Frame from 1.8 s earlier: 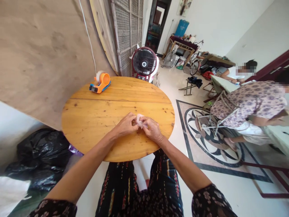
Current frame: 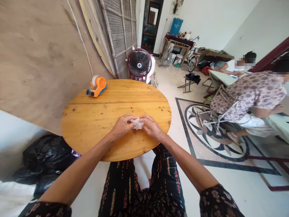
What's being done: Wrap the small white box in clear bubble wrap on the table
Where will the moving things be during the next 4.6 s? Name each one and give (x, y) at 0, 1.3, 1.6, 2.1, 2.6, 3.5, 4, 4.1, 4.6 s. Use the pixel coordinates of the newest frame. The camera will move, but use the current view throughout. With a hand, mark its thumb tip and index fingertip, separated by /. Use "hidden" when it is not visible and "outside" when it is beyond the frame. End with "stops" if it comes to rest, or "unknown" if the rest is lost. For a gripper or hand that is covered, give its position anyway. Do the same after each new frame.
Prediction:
small white box in clear bubble wrap: (138, 124) (135, 117) stops
left hand: (135, 123)/(138, 120) (137, 116)/(137, 112) (136, 115)/(137, 113) (134, 115)/(136, 110) (136, 115)/(137, 110) (137, 117)/(137, 111) stops
right hand: (144, 126)/(138, 122) (136, 116)/(137, 115) (136, 115)/(137, 115) (136, 117)/(137, 113) (137, 116)/(138, 111) (143, 115)/(144, 110) (140, 112)/(139, 110) (140, 111)/(139, 110) (140, 108)/(140, 104)

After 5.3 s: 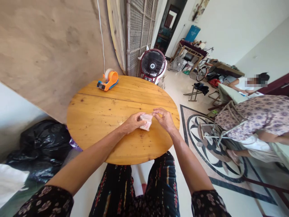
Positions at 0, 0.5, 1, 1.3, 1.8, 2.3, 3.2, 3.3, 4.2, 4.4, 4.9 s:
left hand: (148, 122)/(147, 114) (148, 122)/(149, 116) (147, 122)/(147, 117) (146, 123)/(147, 119) (144, 124)/(148, 118) (144, 124)/(147, 118) (145, 123)/(147, 118) (145, 122)/(147, 116) (139, 115)/(138, 112) (142, 116)/(140, 114) (137, 114)/(136, 112)
right hand: (153, 114)/(152, 114) (151, 113)/(148, 115) (148, 120)/(145, 122) (147, 123)/(142, 123) (147, 124)/(142, 122) (152, 134)/(148, 125) (146, 127)/(149, 117) (145, 130)/(149, 116) (145, 127)/(151, 112) stops

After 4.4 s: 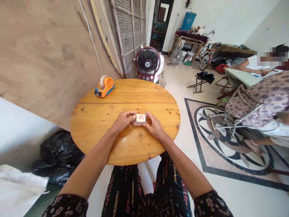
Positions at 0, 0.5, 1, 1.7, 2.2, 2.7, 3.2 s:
left hand: (137, 116)/(137, 115) (133, 115)/(132, 113) (137, 117)/(136, 113) (136, 117)/(134, 115) (137, 119)/(137, 115) (137, 126)/(138, 109) (136, 124)/(135, 107)

